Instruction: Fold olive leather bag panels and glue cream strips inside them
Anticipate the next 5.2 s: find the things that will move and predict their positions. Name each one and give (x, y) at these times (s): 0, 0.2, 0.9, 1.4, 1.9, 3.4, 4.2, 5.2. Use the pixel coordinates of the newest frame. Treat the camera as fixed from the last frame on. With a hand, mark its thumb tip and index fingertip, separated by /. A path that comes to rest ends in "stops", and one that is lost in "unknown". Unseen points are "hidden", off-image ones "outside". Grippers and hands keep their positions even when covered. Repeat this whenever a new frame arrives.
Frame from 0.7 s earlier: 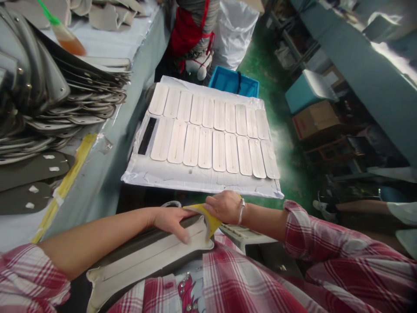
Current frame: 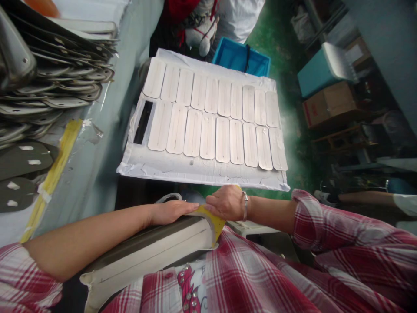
yellow plastic scraper: (215, 217) (217, 222) (227, 235) (251, 261) (231, 245) (244, 259) (238, 213) (237, 201)
olive leather bag with cream strip: (150, 256) (152, 257) (163, 261) (175, 268) (152, 271) (145, 274) stops
left hand: (197, 207)/(200, 214) (199, 212)/(206, 214) (207, 220)/(206, 215) (215, 254)/(208, 210) (203, 250)/(212, 211) (204, 258)/(199, 218) (207, 253)/(202, 219) (210, 251)/(204, 218)
right hand: (205, 206)/(213, 208) (205, 209)/(213, 209) (215, 221)/(221, 224) (257, 267)/(248, 251) (229, 251)/(231, 244) (234, 262)/(229, 264) (228, 214)/(219, 207) (222, 202)/(217, 198)

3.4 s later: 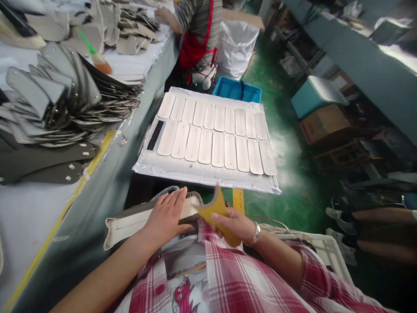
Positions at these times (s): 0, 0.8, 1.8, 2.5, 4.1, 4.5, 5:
yellow plastic scraper: (218, 214) (214, 182) (214, 174) (152, 194) (119, 205) (142, 200) (148, 232)
olive leather bag with cream strip: (149, 221) (149, 223) (150, 219) (133, 230) (145, 212) (135, 216) (124, 237)
left hand: (192, 221)/(189, 189) (194, 217)/(192, 192) (197, 216)/(193, 191) (81, 234)/(99, 217) (96, 227)/(115, 217) (93, 217)/(113, 206) (103, 225)/(118, 214)
right hand: (209, 212)/(209, 221) (205, 178)/(203, 180) (203, 173)/(202, 175) (147, 197)/(160, 193) (85, 221)/(111, 212) (115, 201)/(137, 197) (140, 233)/(155, 227)

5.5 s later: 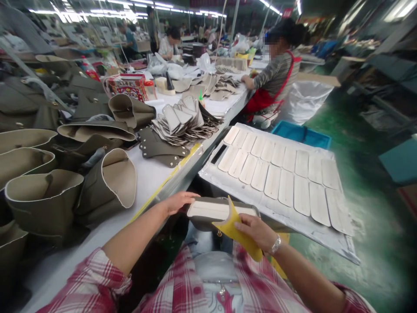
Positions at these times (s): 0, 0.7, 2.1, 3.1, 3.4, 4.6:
yellow plastic scraper: (235, 228) (211, 237) (195, 229) (259, 222) (258, 216) (255, 188)
olive leather bag with cream strip: (220, 213) (222, 217) (230, 204) (231, 214) stops
left hand: (196, 202)/(201, 198) (185, 198)/(194, 197) (201, 194)/(200, 192) (172, 189)/(183, 190) (193, 200)/(195, 196) (207, 196)/(207, 195)
right hand: (234, 224)/(235, 227) (209, 231)/(211, 237) (195, 219)/(192, 227) (266, 220)/(259, 222) unknown

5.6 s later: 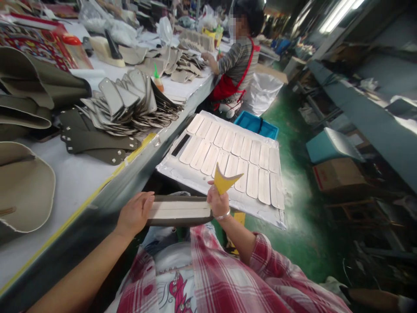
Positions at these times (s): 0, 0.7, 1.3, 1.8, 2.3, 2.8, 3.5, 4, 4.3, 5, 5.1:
yellow plastic scraper: (223, 183) (219, 184) (108, 180) (85, 171) (88, 173) stops
olive leather bag with cream strip: (179, 210) (179, 210) (166, 198) stops
olive base panel with four studs: hidden hidden hidden hidden hidden (105, 94) (159, 208) (172, 208) (175, 206) stops
left hand: (151, 197)/(154, 193) (121, 194)/(138, 188) (58, 193)/(86, 195) (79, 174)/(79, 166) (102, 139)/(102, 131) (105, 131)/(97, 122) (134, 211)/(131, 211) (148, 209)/(142, 211) (151, 208)/(144, 212) (135, 202)/(128, 214) (134, 202)/(127, 214)
right hand: (215, 184)/(211, 183) (201, 192)/(201, 189) (100, 184)/(103, 190) (100, 160)/(111, 156) (112, 108)/(112, 105) (110, 85)/(109, 86) (205, 205)/(209, 214) (213, 206)/(216, 215) (214, 205)/(218, 214) (205, 203)/(213, 215) (204, 204)/(211, 214)

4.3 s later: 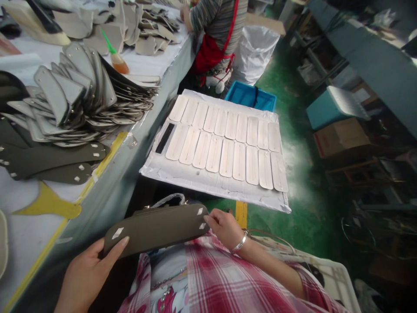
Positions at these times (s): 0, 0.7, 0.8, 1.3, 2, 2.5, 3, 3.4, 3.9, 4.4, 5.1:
olive base panel with four studs: (158, 229) (155, 228) (154, 228) (152, 231) (153, 231) (158, 232) (160, 231) (159, 228) (147, 231) (142, 230) (140, 237)
left hand: (125, 240)/(121, 242) (101, 239)/(97, 254) (100, 239)/(95, 254) (100, 239)/(92, 255) (201, 241)/(200, 205) (204, 231)/(201, 207) (205, 230)/(201, 208) (204, 230)/(201, 207) (101, 240)/(100, 238) (96, 244)/(94, 253) (98, 244)/(88, 250)
right hand: (205, 216)/(212, 226) (194, 218)/(205, 229) (192, 219)/(204, 229) (192, 219)/(203, 229) (203, 218)/(210, 227) (205, 217)/(212, 225) (205, 218)/(213, 225) (204, 216)/(212, 216) (156, 243)/(156, 207) (109, 263)/(105, 222) (109, 262)/(107, 223)

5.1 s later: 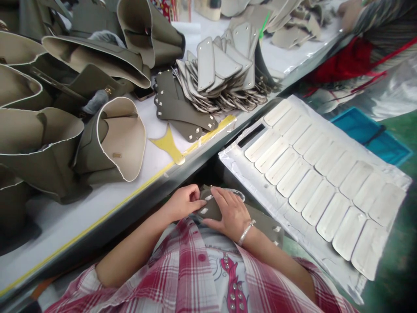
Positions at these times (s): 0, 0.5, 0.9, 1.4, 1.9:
olive leather bag with cream strip: (207, 190) (207, 190) (207, 190) (238, 199) (240, 204)
left hand: (205, 202)/(197, 201) (204, 201)/(195, 199) (212, 200)/(213, 180) (243, 236)/(243, 205) (234, 239)/(246, 211)
right hand: (205, 220)/(212, 189) (199, 213)/(209, 188) (266, 208)/(267, 190) (258, 211)/(257, 212) (247, 250)/(255, 214)

